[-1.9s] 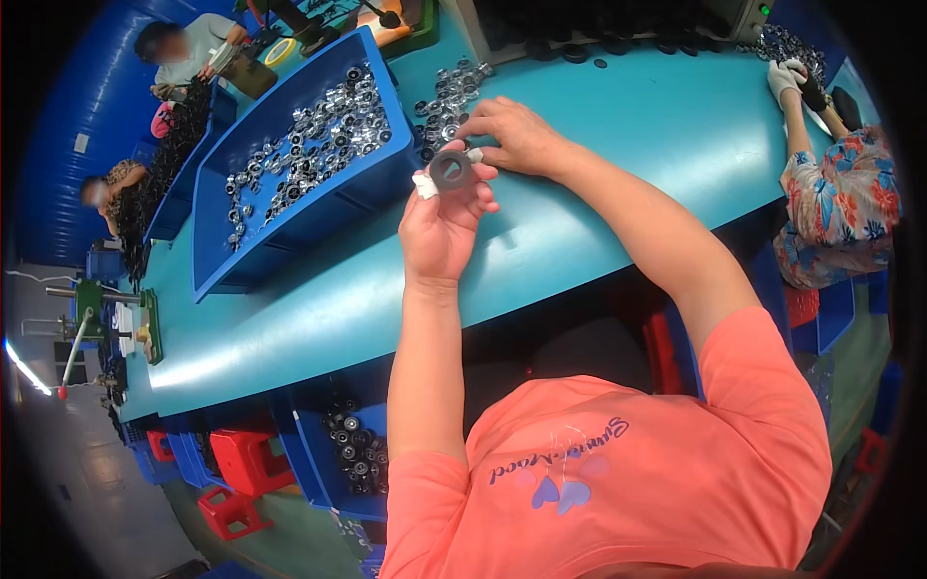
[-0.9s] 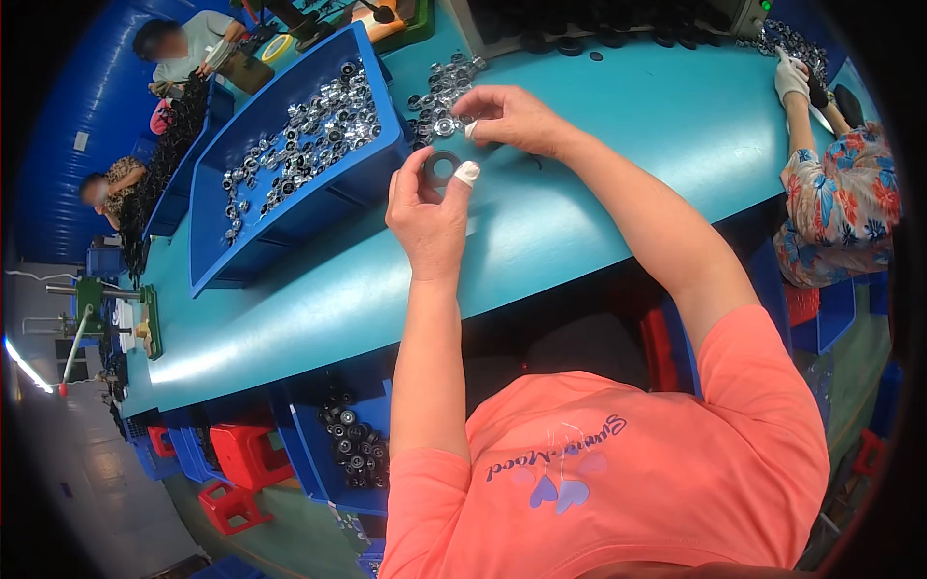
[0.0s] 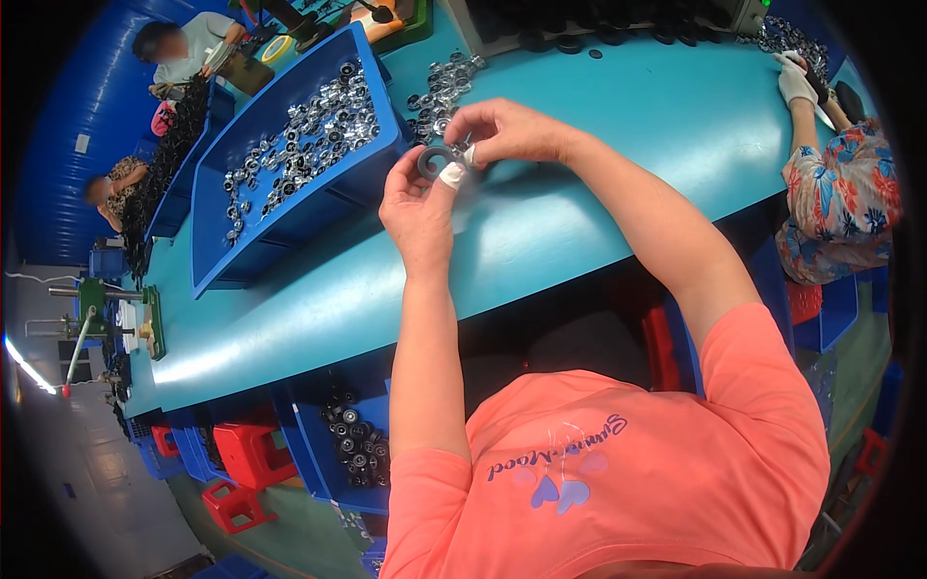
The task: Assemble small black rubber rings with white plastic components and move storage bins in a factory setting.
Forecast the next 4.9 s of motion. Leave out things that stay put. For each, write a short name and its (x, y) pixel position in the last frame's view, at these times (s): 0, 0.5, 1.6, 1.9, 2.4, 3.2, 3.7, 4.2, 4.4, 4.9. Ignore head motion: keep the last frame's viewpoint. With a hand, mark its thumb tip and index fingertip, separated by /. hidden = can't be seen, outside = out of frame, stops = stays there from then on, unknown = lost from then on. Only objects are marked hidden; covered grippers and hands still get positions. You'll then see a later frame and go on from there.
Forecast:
silver wheel hub: (459, 149) (459, 150) (444, 126) (448, 122) (443, 132) (443, 135) (441, 150) (445, 131) (427, 150) (425, 158)
left hand: (458, 167)/(426, 150) (463, 172)/(429, 151) (428, 173)/(429, 137) (421, 178)/(434, 137) (415, 173)/(425, 139) (420, 173)/(428, 139) (431, 164)/(430, 137) (404, 166)/(421, 146) stops
right hand: (476, 162)/(452, 149) (473, 164)/(446, 156) (471, 135)/(439, 115) (473, 131)/(439, 115) (459, 148)/(435, 123) (457, 141)/(434, 121) (452, 163)/(437, 148) (447, 147)/(437, 124) (444, 166)/(432, 145) (450, 167)/(448, 157)

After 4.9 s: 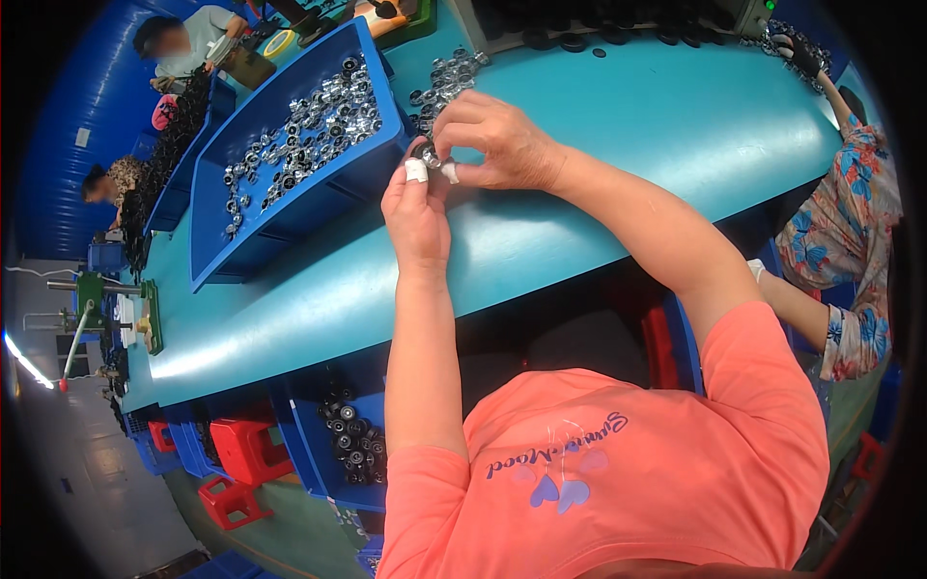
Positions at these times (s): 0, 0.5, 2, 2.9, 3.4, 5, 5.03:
black rubber ring: (426, 156) (421, 159) (444, 154) hidden hidden hidden hidden
left hand: (413, 163)/(425, 143) (430, 157)/(421, 141) (461, 170)/(431, 135) (317, 439)/(291, 439) (555, 216)/(566, 194) (563, 199)/(576, 184) (564, 198)/(576, 183)
right hand: (455, 165)/(453, 154) (458, 173)/(444, 158) (448, 160)/(441, 148) (526, 73)/(527, 53) (533, 49)/(538, 30) (503, 20)/(508, 12) (510, 22)/(514, 15)

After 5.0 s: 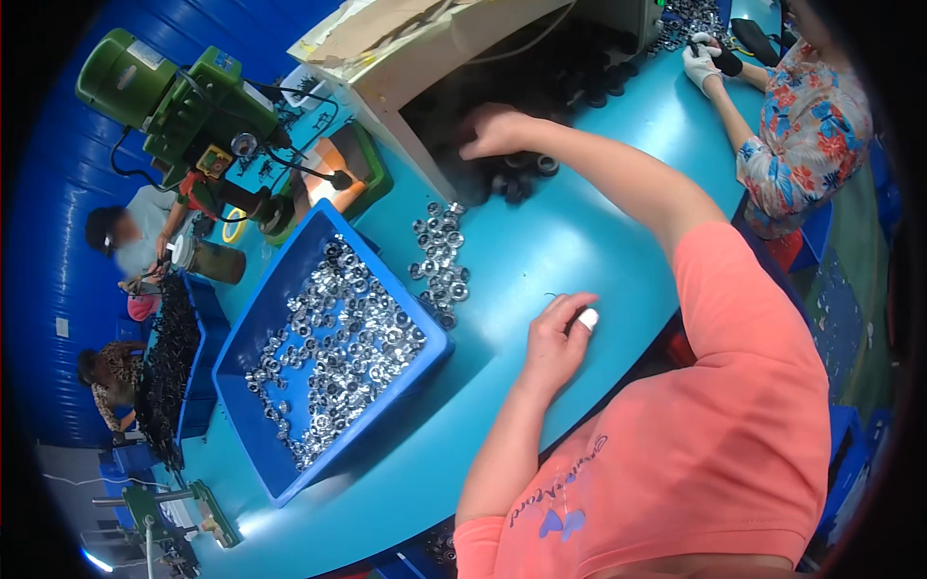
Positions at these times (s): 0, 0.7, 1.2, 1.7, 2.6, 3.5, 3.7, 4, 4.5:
black rubber ring: hidden (542, 230) (511, 302) (480, 391) (492, 384) (482, 375) stops
silver wheel hub: hidden hidden hidden (460, 287) (500, 338) (502, 355) (501, 359) (501, 357) (498, 365)
bunch of black rubber rings: (514, 174) (525, 203) stops
left hand: (588, 318)/(592, 301) (538, 296)/(531, 276) (511, 313)/(501, 285) (458, 404)/(469, 370) (511, 386)/(476, 375) (487, 388)/(467, 360) (483, 390)/(472, 354) (483, 391)/(473, 355) (477, 395)/(472, 358)
right hand: (465, 156)/(461, 142) (543, 229)/(533, 221) (524, 301)/(515, 284) (478, 293)/(454, 273) (505, 337)/(489, 330) (519, 362)/(491, 352) (518, 367)/(489, 351) (512, 371)/(492, 352) (515, 375)/(509, 361)

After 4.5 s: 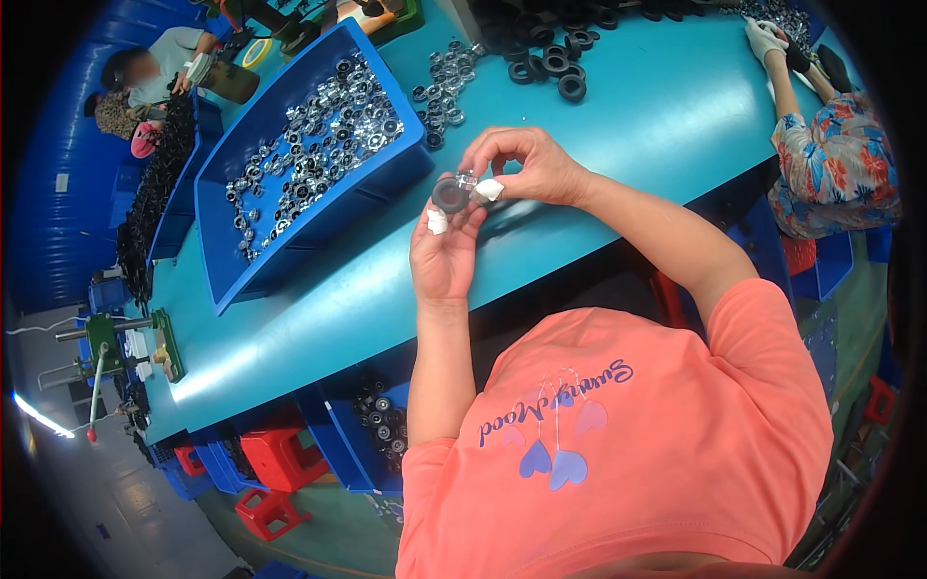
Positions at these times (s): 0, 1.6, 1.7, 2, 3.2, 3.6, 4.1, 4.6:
silver wheel hub: (466, 181) (471, 190) (471, 190) (488, 182) (490, 185) (489, 184) (488, 186) (475, 166)
left hand: (437, 212)/(445, 180) (457, 202)/(453, 196) (457, 202)/(452, 196) (469, 199)/(466, 194) (471, 207)/(468, 206) (464, 202)/(453, 185) (457, 203)/(447, 174) (438, 208)/(441, 176)
right hand: (482, 197)/(480, 181) (477, 205)/(457, 185) (476, 205)/(457, 187) (482, 200)/(474, 200) (482, 202)/(484, 197) (483, 207)/(481, 200) (481, 212)/(473, 200) (483, 182)/(451, 165)

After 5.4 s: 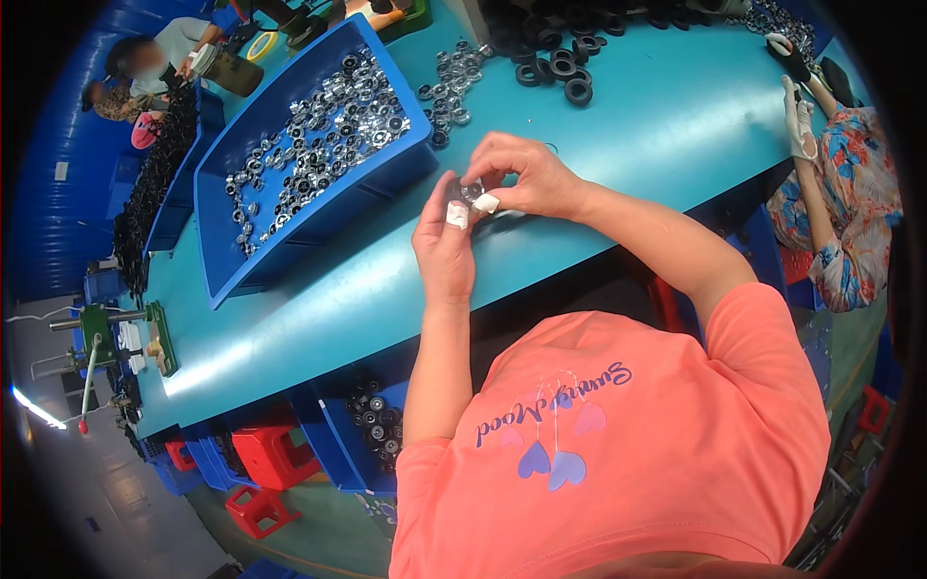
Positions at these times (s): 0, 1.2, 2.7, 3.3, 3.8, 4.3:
black rubber ring: (461, 195) (454, 208) (468, 201) (463, 202) (477, 206) (462, 206)
left hand: (460, 202)/(452, 175) (460, 205)/(450, 183) (486, 212)/(459, 176) (485, 212)/(456, 183) (498, 218)/(476, 184) (477, 210)/(453, 192)
right hand: (484, 205)/(470, 187) (486, 219)/(465, 198) (481, 200)/(457, 185) (485, 199)/(461, 190) (486, 200)/(477, 209) (481, 212)/(460, 193)

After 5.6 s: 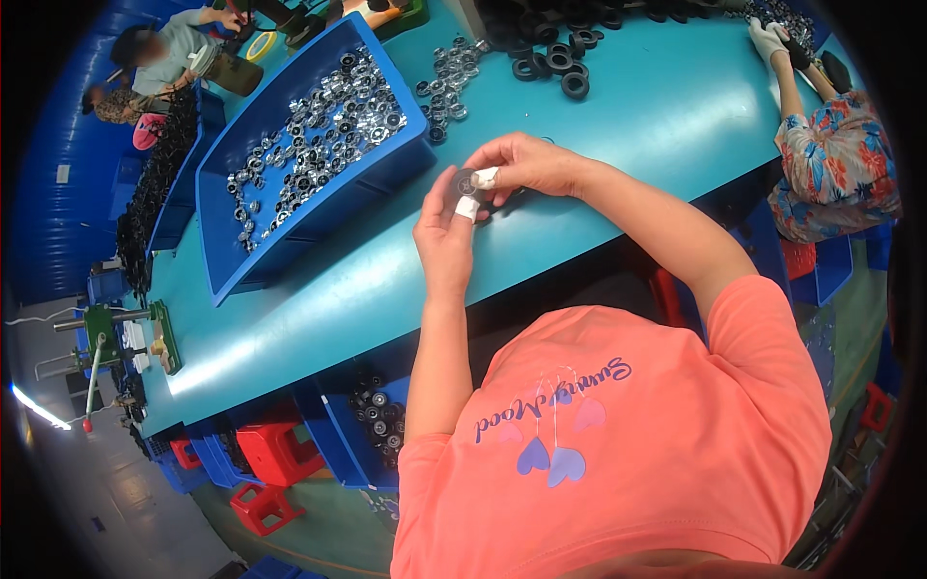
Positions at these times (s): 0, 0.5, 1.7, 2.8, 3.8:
black rubber ring: (466, 185) (474, 188) (345, 332) hidden hidden
silver wheel hub: (468, 185) (474, 188) (345, 332) hidden hidden
black rubber ring: (575, 84) (575, 84) (575, 84) (458, 197) (452, 206)
left hand: (468, 196)/(457, 169) (481, 203)/(462, 171) (383, 328)/(362, 310) (480, 209)/(453, 177) (465, 215)/(445, 190)
right hand: (477, 183)/(465, 181) (475, 171)/(464, 177) (509, 132)/(496, 123) (475, 136)/(466, 125) (468, 127)/(463, 109)

